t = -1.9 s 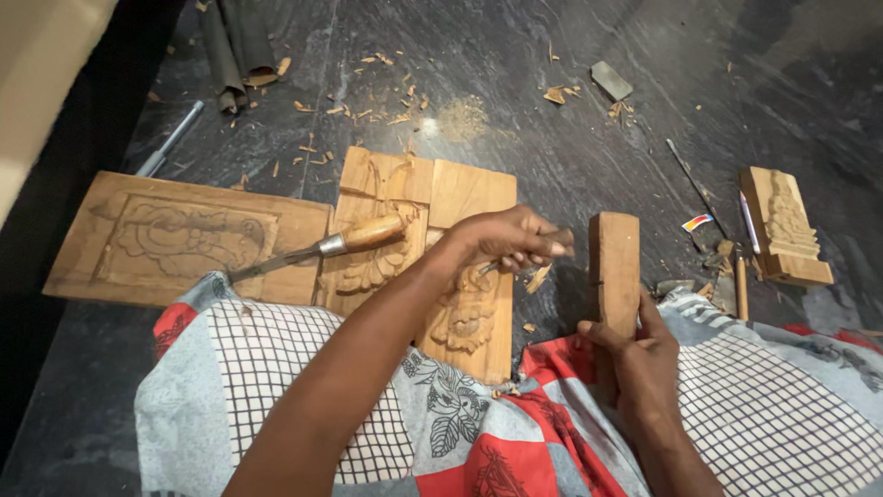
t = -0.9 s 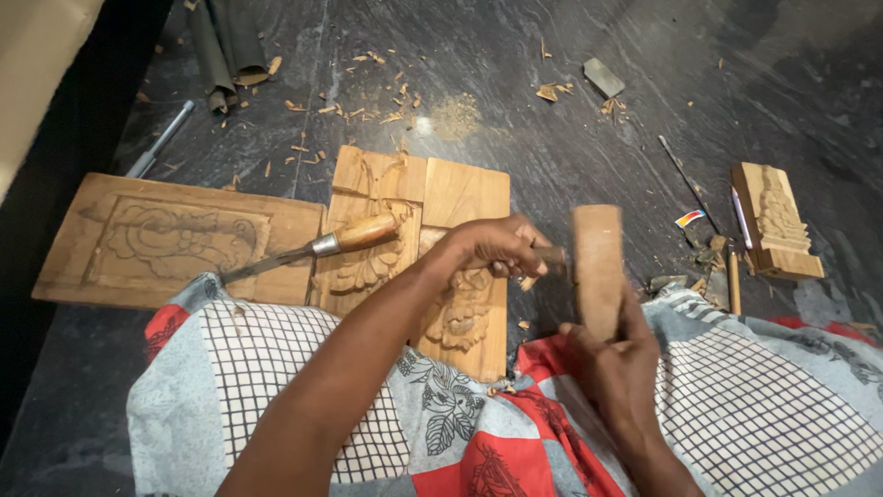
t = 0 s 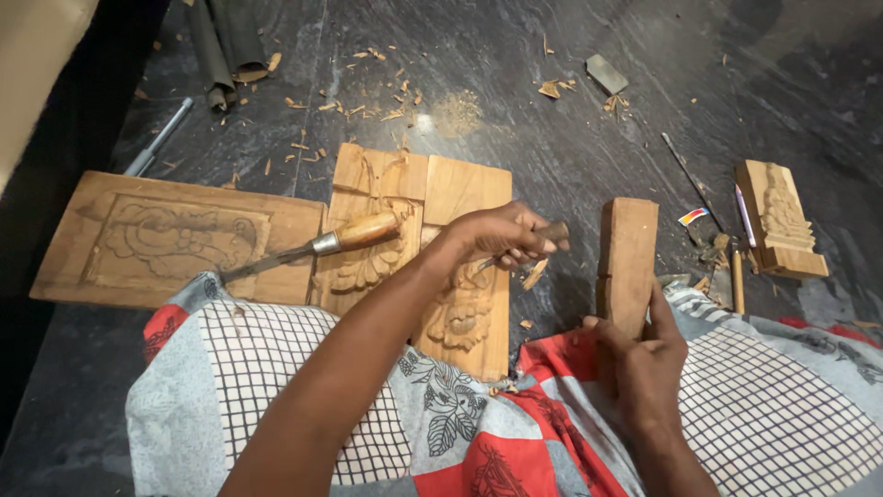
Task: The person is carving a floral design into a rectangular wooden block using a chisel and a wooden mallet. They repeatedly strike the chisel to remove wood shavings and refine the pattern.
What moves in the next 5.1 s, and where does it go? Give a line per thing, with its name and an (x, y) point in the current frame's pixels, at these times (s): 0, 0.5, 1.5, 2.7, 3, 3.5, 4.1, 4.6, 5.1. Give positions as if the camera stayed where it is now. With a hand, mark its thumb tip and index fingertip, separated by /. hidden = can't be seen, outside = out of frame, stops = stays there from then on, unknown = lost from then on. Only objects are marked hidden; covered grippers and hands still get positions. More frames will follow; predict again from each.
wooden block mallet: (626, 282) (602, 239) (612, 245) (586, 269) (591, 280) stops
small chisel with dark handle: (524, 248) (514, 250) (481, 208) (396, 205) (389, 201) (396, 202) (413, 216) (438, 226) (429, 222)
left hand: (551, 250)/(560, 250) (543, 249)/(548, 254) (496, 184)/(502, 184) (395, 197)/(390, 192) (388, 194)/(383, 186) (396, 195)/(393, 187) (414, 208)/(412, 202) (438, 219)/(435, 212) (432, 214)/(426, 208)
right hand: (593, 323)/(637, 270) (591, 279)/(614, 214) (593, 280)/(616, 224) (579, 299)/(603, 282) (491, 330)/(530, 283) (515, 288)/(560, 249) (481, 313)/(494, 271) (516, 305)/(544, 276) (432, 332)/(504, 275)

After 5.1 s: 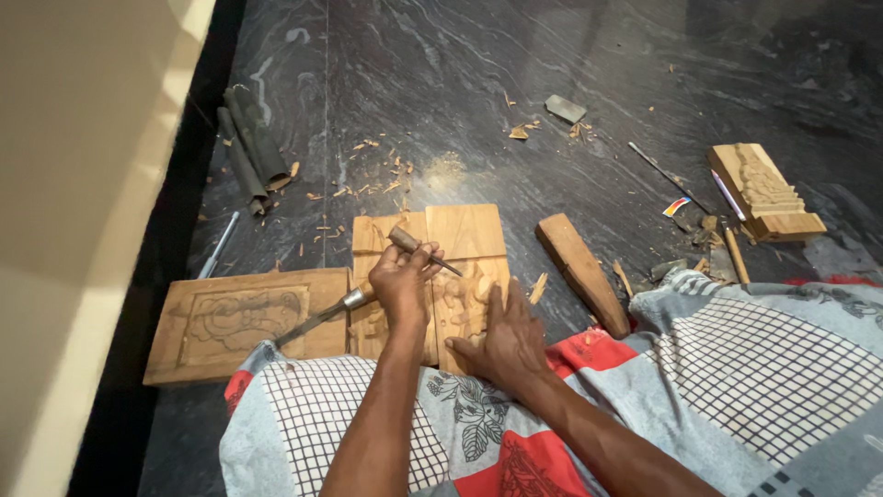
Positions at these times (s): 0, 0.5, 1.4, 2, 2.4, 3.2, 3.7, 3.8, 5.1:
wooden block mallet: (584, 273) (584, 273) (584, 273) (572, 268) (575, 276) (596, 174) (573, 203) (572, 199) (581, 207)
small chisel with dark handle: (425, 253) (428, 253) (424, 210) (487, 227) (494, 230) (503, 234) (502, 239) (502, 241) (505, 251)
left hand: (425, 245)/(420, 242) (429, 246)/(426, 236) (425, 199)/(428, 194) (490, 231)/(495, 223) (496, 236)/(499, 232) (498, 243)/(503, 243) (498, 250)/(503, 247) (497, 253)/(503, 250) (500, 258)/(509, 255)
right hand: (447, 343)/(500, 282) (533, 292)/(558, 261) (494, 296)/(491, 272) (567, 303)/(590, 267) (570, 299)/(586, 276) (585, 210)/(593, 167) (584, 235)/(586, 188) (575, 233)/(576, 187) (587, 231)/(585, 197)

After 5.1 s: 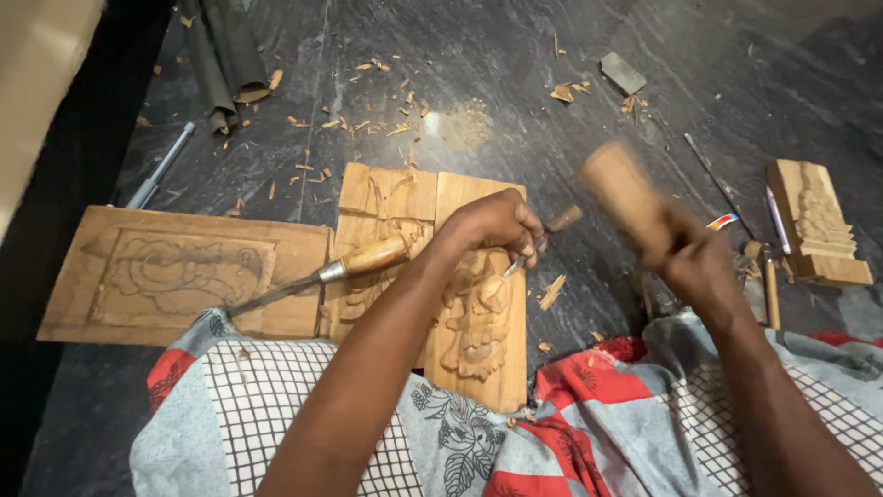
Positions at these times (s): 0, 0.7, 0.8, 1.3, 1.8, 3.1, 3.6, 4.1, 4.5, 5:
wooden block mallet: (637, 213) (630, 230) (628, 225) (669, 206) (676, 183) (603, 228) (651, 192) (644, 185) (656, 169) (595, 184)
small chisel with dark handle: (535, 243) (537, 249) (535, 251) (528, 224) (532, 231) (524, 251) (519, 216) (520, 223) (521, 224) (525, 229)
left hand: (528, 250)/(538, 248) (525, 256)/(536, 255) (520, 258)/(532, 259) (520, 237)/(524, 231) (519, 237)/(528, 233) (514, 248)/(522, 243) (516, 231)/(526, 217) (512, 230)/(525, 222) stops
right hand: (637, 243)/(645, 202) (635, 259)/(640, 219) (636, 265)/(650, 217) (660, 252)/(683, 194) (662, 238)/(695, 175) (616, 267)/(615, 210) (640, 244)/(659, 183) (632, 239)/(653, 173) (643, 224)/(670, 153) (613, 229)/(611, 168)

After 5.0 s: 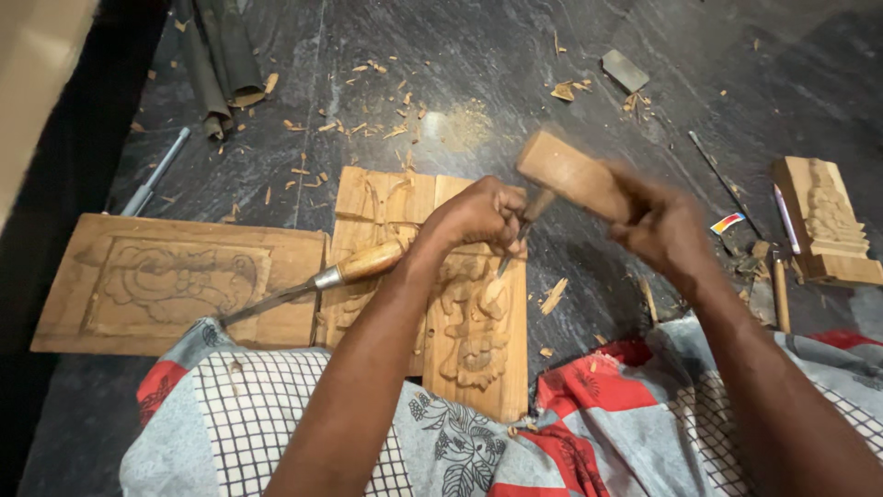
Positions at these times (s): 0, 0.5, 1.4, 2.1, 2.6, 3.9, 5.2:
wooden block mallet: (593, 186) (596, 204) (653, 199) (649, 188) (637, 184) (606, 206) (627, 199)
left hand: (507, 237)/(522, 231) (507, 239)/(519, 234) (514, 238)/(522, 228) (518, 242)/(527, 231) (522, 253)/(529, 244) (512, 252)/(521, 248) (511, 232)/(517, 219)
right hand: (611, 232)/(609, 170) (618, 255)/(620, 193) (640, 248)/(663, 187) (633, 246)/(665, 179) (625, 243)/(659, 178) (614, 254)/(625, 197) (624, 253)/(643, 191)

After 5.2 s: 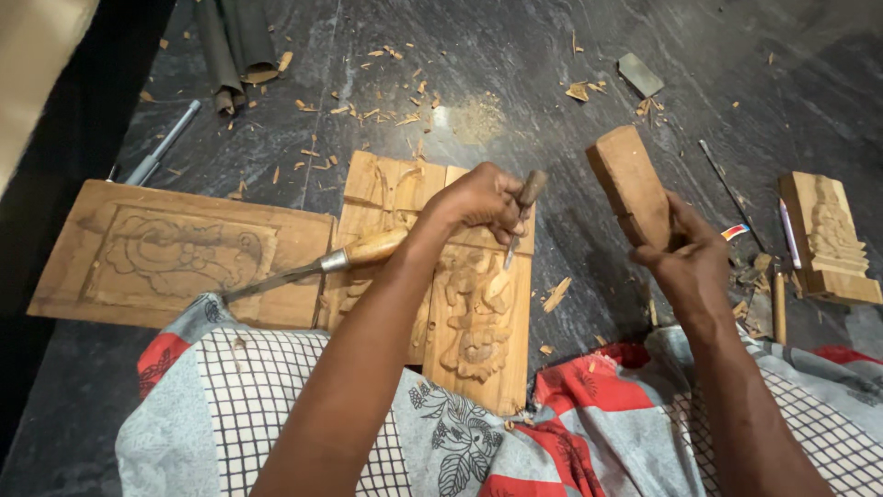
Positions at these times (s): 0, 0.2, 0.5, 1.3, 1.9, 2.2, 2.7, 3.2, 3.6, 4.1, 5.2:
wooden block mallet: (639, 200) (640, 197) (643, 193) (612, 192) (623, 187) (675, 192) (663, 175) (626, 176) (629, 176) (602, 199) (652, 183)
small chisel with dark handle: (520, 218) (524, 226) (530, 224) (532, 234) (532, 238) (527, 209) (530, 230) (531, 233) (529, 234) (530, 238) (534, 225)
left hand: (521, 226)/(528, 214) (521, 231)/(530, 221) (525, 230)/(534, 224) (530, 241)/(537, 231) (521, 245)/(533, 238) (529, 221)/(537, 208) (525, 239)/(535, 228) (525, 241)/(534, 229) (522, 240)/(530, 234) (524, 244)/(530, 236) (531, 229)/(538, 222)
right hand: (633, 253)/(655, 193) (633, 250)/(657, 190) (634, 246)/(661, 182) (632, 239)/(644, 170) (634, 243)/(646, 188) (666, 248)/(689, 185) (648, 232)/(684, 164) (630, 233)/(645, 175) (623, 230)/(648, 160) (618, 248)/(620, 190) (647, 240)/(670, 177)

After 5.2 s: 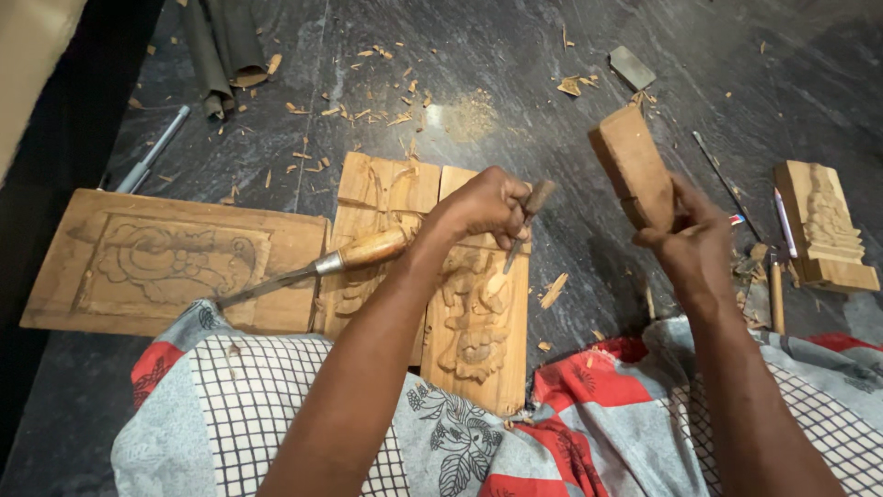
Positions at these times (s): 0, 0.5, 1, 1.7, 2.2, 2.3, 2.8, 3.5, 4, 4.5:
wooden block mallet: (640, 179) (643, 172) (618, 190) (621, 186) (620, 191) (606, 207) (622, 187) (639, 175) (596, 183) (600, 195)
small chisel with dark handle: (524, 225) (533, 234) (533, 235) (532, 237) (532, 238) (532, 243) (529, 246) (522, 233) (526, 236) (529, 240)
left hand: (521, 229)/(529, 222) (530, 240)/(540, 234) (530, 245)/(535, 239) (529, 247)/(534, 241) (525, 247)/(536, 241) (525, 247)/(534, 243) (521, 248)/(531, 244) (521, 239)/(528, 227) (523, 244)/(534, 234) (522, 243)/(535, 235)
right hand: (637, 237)/(658, 173) (632, 232)/(662, 163) (626, 242)/(647, 175) (621, 233)/(638, 176) (625, 249)/(632, 190) (622, 255)/(633, 197) (624, 237)/(637, 178) (629, 235)/(658, 165) (612, 232)/(626, 166) (615, 244)/(624, 180)

